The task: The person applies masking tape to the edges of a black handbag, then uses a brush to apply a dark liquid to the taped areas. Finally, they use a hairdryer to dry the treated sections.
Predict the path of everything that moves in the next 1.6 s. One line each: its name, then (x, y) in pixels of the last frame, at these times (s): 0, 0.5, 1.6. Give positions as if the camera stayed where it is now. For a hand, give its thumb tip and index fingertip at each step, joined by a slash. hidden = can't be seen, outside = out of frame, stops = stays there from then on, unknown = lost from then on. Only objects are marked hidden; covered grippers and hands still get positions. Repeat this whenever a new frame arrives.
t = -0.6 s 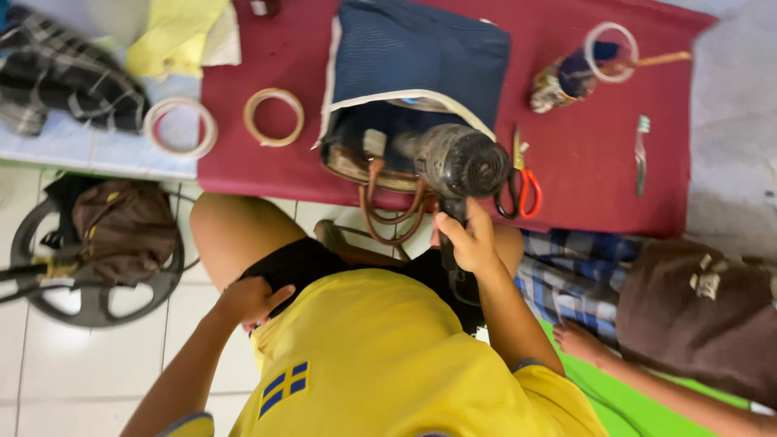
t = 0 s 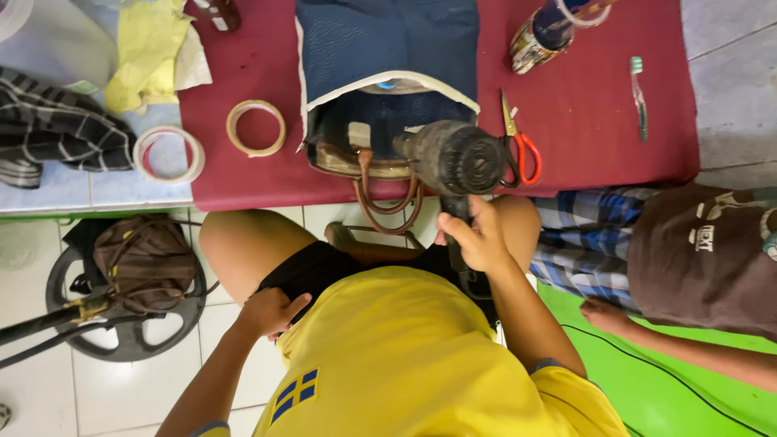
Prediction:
black hairdryer: (456, 164) (449, 159) (438, 163)
right hand: (439, 214)/(438, 229) (431, 211)/(433, 218) (422, 215)/(430, 225)

